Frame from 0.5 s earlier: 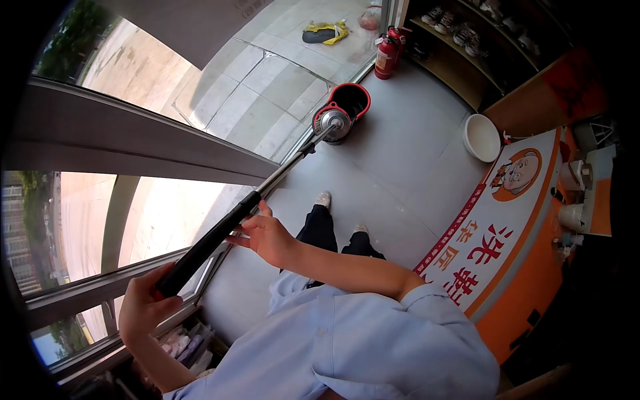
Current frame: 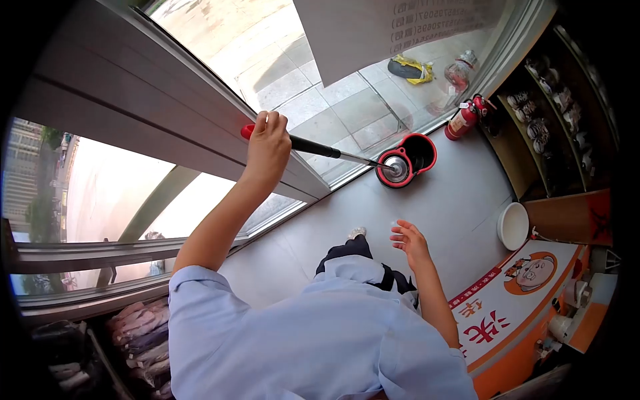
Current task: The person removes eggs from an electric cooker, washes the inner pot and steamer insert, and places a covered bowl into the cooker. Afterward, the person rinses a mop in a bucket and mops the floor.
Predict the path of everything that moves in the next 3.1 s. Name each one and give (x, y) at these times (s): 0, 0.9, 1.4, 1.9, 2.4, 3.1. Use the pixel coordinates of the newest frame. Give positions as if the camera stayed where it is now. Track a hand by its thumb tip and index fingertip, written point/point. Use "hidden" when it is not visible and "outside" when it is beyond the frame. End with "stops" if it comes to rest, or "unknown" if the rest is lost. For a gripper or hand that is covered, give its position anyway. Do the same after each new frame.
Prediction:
spin mop with black and steel handle: (338, 154) (538, 381) stops
left hand: (276, 141)/(280, 131) (431, 228)/(443, 224) (533, 275)/(538, 275) (556, 281)/(557, 284) (486, 351)/(480, 355) (362, 384)/(358, 380)
right hand: (404, 230)/(398, 224) (420, 314)/(417, 313) (451, 328)/(449, 325) (465, 319)/(462, 318) (437, 244)/(436, 242) (333, 318)/(331, 317)

